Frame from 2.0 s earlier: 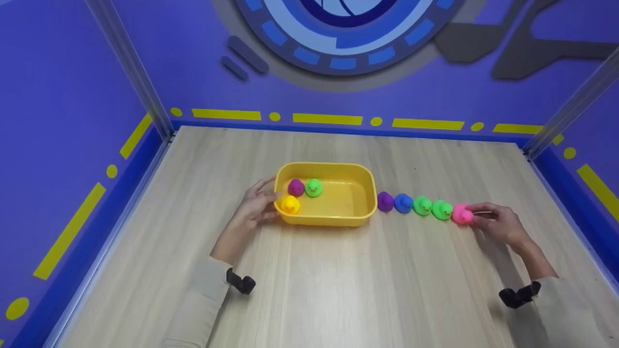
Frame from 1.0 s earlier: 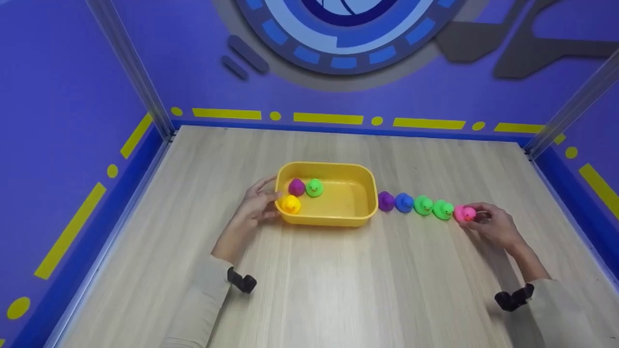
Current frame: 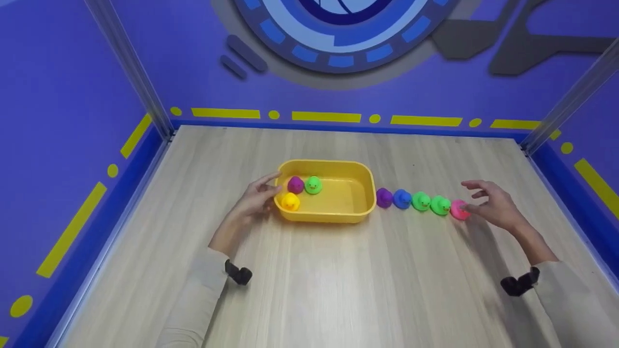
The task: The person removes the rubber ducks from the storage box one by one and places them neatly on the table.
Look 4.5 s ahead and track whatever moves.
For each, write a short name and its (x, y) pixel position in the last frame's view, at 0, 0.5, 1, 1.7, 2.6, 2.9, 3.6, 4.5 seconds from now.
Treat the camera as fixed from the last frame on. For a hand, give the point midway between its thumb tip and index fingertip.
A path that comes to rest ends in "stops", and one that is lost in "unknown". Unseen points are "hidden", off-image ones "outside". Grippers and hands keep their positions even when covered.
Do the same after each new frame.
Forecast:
green rubber duck: (313, 186) (313, 186) (313, 186) (313, 186) (313, 186) (313, 186) (315, 187) (333, 181)
right hand: (464, 199) (423, 181) (385, 173) (347, 174) (321, 184) (318, 189) (317, 193) (335, 186)

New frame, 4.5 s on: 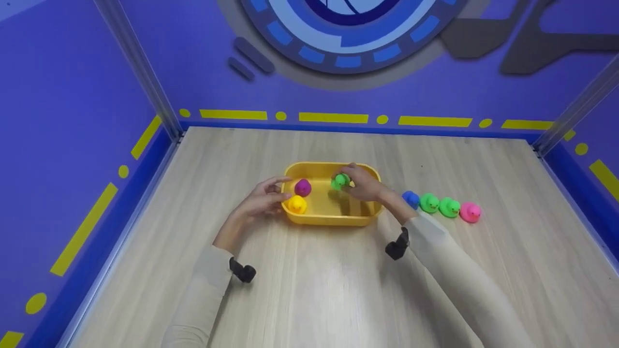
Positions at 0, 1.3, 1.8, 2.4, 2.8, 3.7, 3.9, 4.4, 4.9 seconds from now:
green rubber duck: (339, 182) (371, 180) (383, 178) (399, 176) (413, 179) (432, 184) (437, 186) (456, 189) (475, 190)
right hand: (342, 187) (372, 184) (383, 182) (401, 180) (413, 183) (435, 188) (441, 191) (459, 193) (480, 194)

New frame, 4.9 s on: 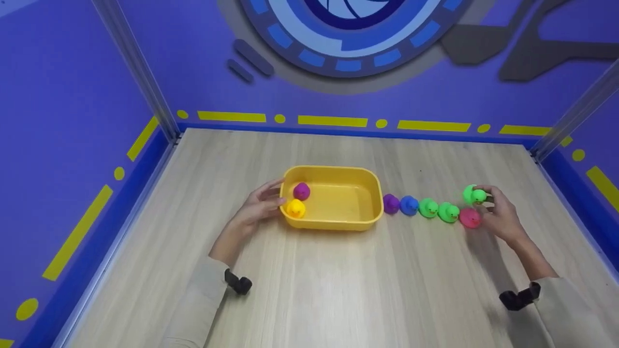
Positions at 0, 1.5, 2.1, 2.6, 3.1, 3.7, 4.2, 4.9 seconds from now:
green rubber duck: (474, 195) (494, 219) stops
right hand: (479, 200) (497, 221) (492, 226) (487, 223) (491, 223) (494, 217) (480, 212) (450, 206)

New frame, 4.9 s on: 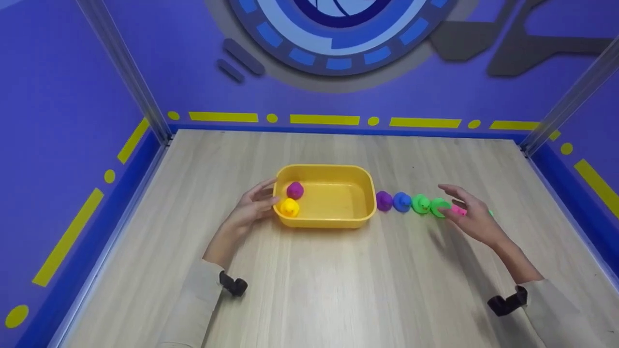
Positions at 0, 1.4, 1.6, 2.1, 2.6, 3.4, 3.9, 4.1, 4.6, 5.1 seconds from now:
yellow rubber duck: (289, 207) (289, 207) (289, 207) (289, 207) (289, 207) (289, 207) (289, 207) (289, 209) (293, 210) (314, 198)
right hand: (442, 201) (382, 191) (378, 191) (359, 194) (334, 196) (300, 211) (293, 213) (291, 215) (296, 217) (320, 203)

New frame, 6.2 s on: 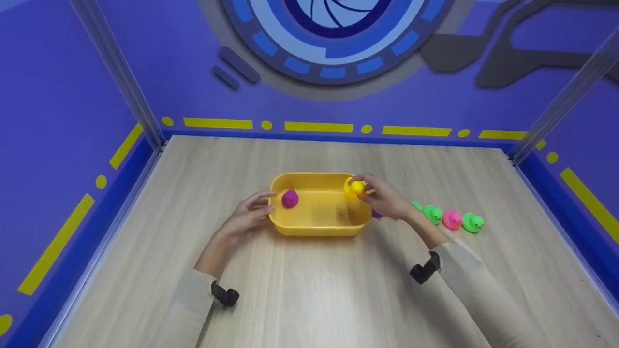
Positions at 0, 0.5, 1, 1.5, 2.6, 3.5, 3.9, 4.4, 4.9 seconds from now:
yellow rubber duck: (354, 189) (378, 185) (405, 186) (426, 189) (454, 189) (485, 202) (495, 213) (494, 226) (494, 226)
right hand: (358, 193) (383, 190) (408, 192) (431, 196) (457, 195) (486, 208) (495, 218) (497, 231) (495, 231)

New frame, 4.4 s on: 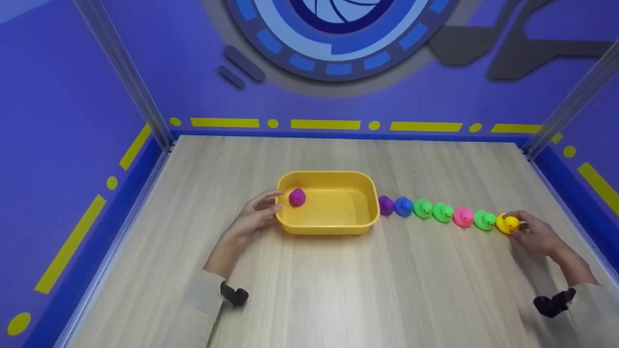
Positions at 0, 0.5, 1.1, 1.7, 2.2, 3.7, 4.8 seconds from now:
right hand: (510, 228) (509, 228) (506, 227) (506, 226) (506, 227) (513, 213) (458, 198)

